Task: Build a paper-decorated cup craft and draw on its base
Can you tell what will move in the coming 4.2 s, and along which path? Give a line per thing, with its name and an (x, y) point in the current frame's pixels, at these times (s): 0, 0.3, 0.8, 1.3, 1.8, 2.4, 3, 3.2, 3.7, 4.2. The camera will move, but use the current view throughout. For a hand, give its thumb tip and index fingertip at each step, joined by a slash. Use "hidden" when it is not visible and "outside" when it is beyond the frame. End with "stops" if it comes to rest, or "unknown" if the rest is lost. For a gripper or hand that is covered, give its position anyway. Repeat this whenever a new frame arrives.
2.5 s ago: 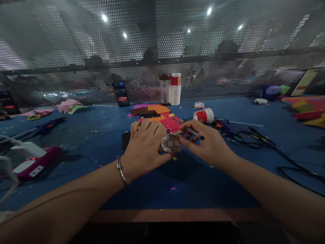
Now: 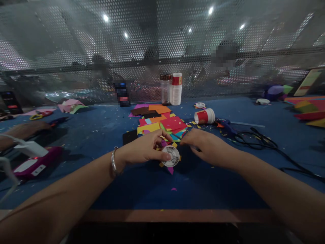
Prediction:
paper-decorated cup with drawn base: (170, 155) (169, 146) (169, 139) (169, 138) (168, 135) (169, 133) (172, 133) (172, 130) (172, 133) (175, 131)
left hand: (173, 159)/(172, 142) (171, 150)/(168, 134) (171, 142)/(165, 128) (173, 141)/(167, 129) (172, 137)/(165, 126) (172, 137)/(164, 125) (172, 136)/(161, 122) (171, 134)/(159, 120) (175, 139)/(164, 124) (174, 139)/(163, 126)
right hand: (191, 147)/(178, 148) (191, 147)/(180, 151) (180, 141)/(177, 144) (180, 141)/(181, 146) (179, 143)/(180, 148) (178, 143)/(180, 147) (180, 142)/(181, 146) (179, 141)/(181, 145) (181, 140)/(182, 144) (182, 137)/(183, 139)

